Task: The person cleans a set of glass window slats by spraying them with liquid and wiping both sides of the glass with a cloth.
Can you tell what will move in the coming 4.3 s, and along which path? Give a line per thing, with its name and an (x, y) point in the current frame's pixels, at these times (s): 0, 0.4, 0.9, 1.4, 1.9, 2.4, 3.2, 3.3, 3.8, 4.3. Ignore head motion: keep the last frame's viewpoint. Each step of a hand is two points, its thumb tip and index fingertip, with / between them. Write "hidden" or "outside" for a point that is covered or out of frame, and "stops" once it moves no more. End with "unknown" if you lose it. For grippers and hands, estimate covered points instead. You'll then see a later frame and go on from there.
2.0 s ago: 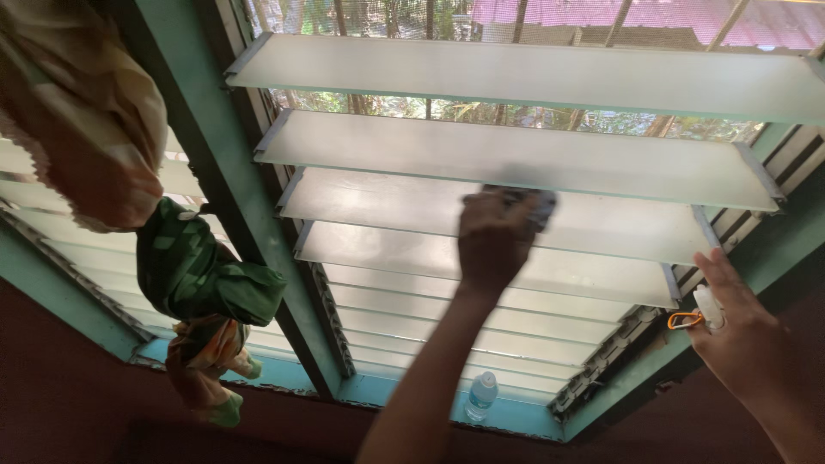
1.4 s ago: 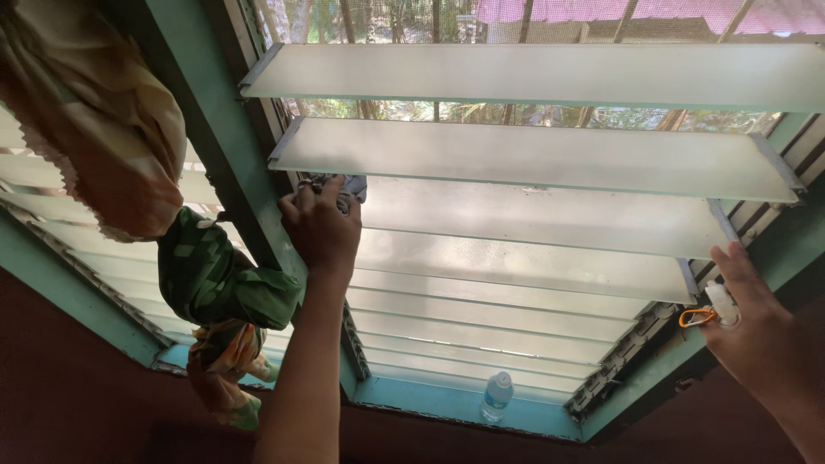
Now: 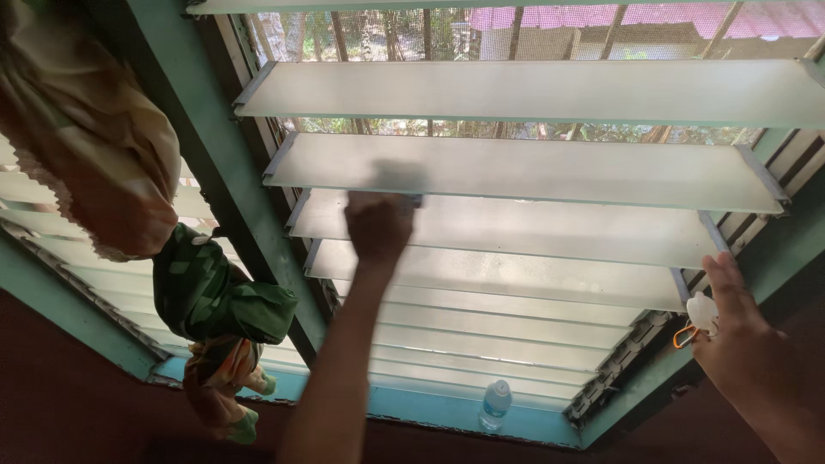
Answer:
gray cloth: (397, 183) (331, 190) (453, 183) (640, 196) (688, 235) (689, 237) (324, 205) (325, 205) (472, 183) (657, 203)
small spray bottle with orange carabiner: (704, 314) (703, 316) (697, 315) (711, 318) (718, 325) (719, 320) (726, 322) (724, 322) (736, 318) (742, 327)
left hand: (412, 197)/(391, 202) (347, 210)/(331, 202) (469, 200)/(458, 214) (660, 223)/(652, 221) (692, 263)/(696, 253) (698, 263)/(696, 245) (329, 218)/(317, 196) (330, 216)/(316, 192) (485, 195)/(472, 198) (684, 222)/(675, 201)
right hand: (702, 329)/(712, 259) (693, 327)/(714, 258) (687, 326)/(711, 256) (700, 332)/(716, 261) (707, 334)/(716, 266) (710, 334)/(719, 267) (718, 333)/(727, 265) (717, 334)/(725, 267) (719, 335)/(729, 260) (715, 333)/(725, 267)

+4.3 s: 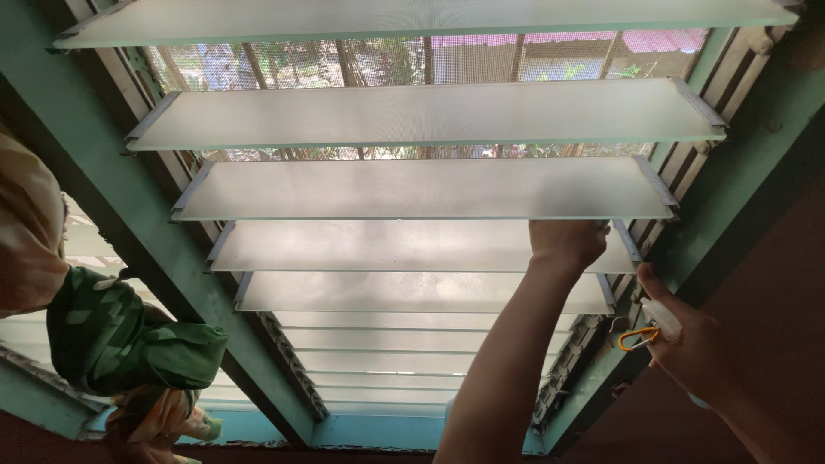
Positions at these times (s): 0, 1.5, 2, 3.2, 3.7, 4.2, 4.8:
gray cloth: (577, 209) (593, 263) (410, 252) (563, 270) (537, 277) (279, 305) (587, 242)
small spray bottle with orange carabiner: (661, 321) (643, 325) (650, 328) (647, 330) (652, 328) stops
left hand: (602, 226)/(593, 207) (574, 239)/(597, 224) (389, 242)/(403, 234) (529, 258)/(554, 243) (506, 252)/(539, 255) (243, 316)/(245, 298) (608, 268)/(620, 251)
right hand: (640, 329)/(642, 266) (646, 342)/(626, 268) (647, 340)/(634, 268) (645, 341)/(630, 270) (649, 343)/(635, 271) (646, 341)/(629, 267) (644, 336)/(633, 270)

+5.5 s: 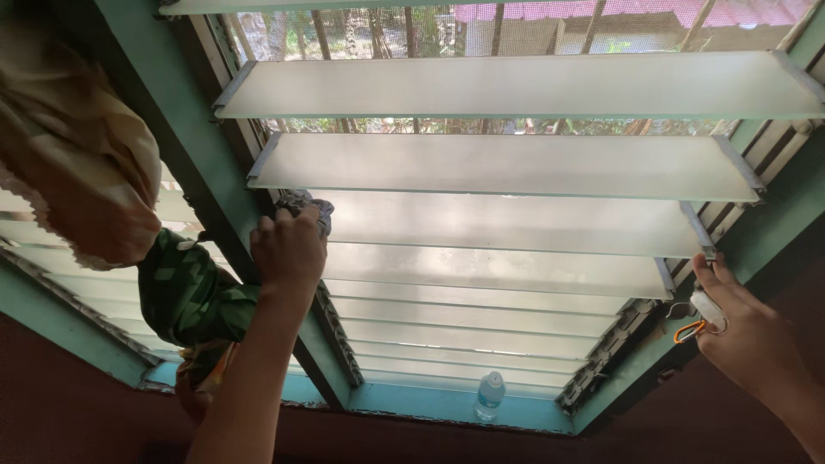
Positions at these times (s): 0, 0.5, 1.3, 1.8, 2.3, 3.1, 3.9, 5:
gray cloth: (307, 211) (344, 290) (359, 264) (329, 233) (344, 219) (367, 243) (366, 223) (312, 219)
small spray bottle with orange carabiner: (708, 311) (698, 325) (570, 345) (581, 358) (549, 284) (536, 286) (534, 289) (540, 269)
left hand: (318, 232)/(309, 219) (358, 315)/(346, 281) (374, 285)/(359, 261) (343, 249)/(319, 226) (351, 236)/(337, 215) (385, 264)/(364, 243) (382, 241)/(361, 219) (327, 230)/(303, 207)
right hand: (702, 331)/(698, 255) (678, 340)/(681, 274) (554, 344)/(540, 309) (553, 343)/(539, 315) (532, 257)/(533, 223) (507, 259)/(523, 218) (508, 262)/(522, 223) (479, 252)/(500, 237)

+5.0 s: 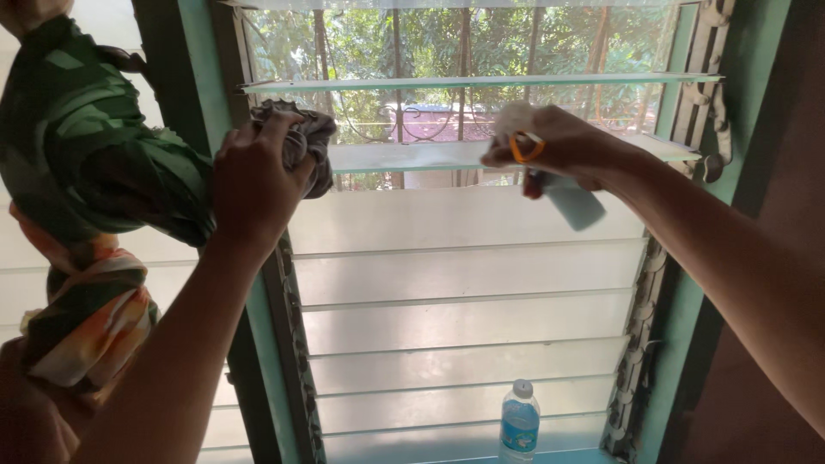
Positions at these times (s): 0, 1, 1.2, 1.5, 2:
gray cloth: (300, 139) (258, 146) (259, 146) (259, 145) (256, 133)
small spray bottle with orange carabiner: (552, 170) (395, 177) (401, 181) (427, 180) (494, 177)
left hand: (315, 159)/(293, 119) (277, 163)/(250, 122) (276, 165)/(250, 124) (277, 162)/(248, 120) (271, 151)/(243, 110)
right hand: (487, 159)/(501, 159) (347, 167)/(367, 170) (350, 171)/(373, 172) (375, 167)/(399, 157) (439, 163)/(455, 150)

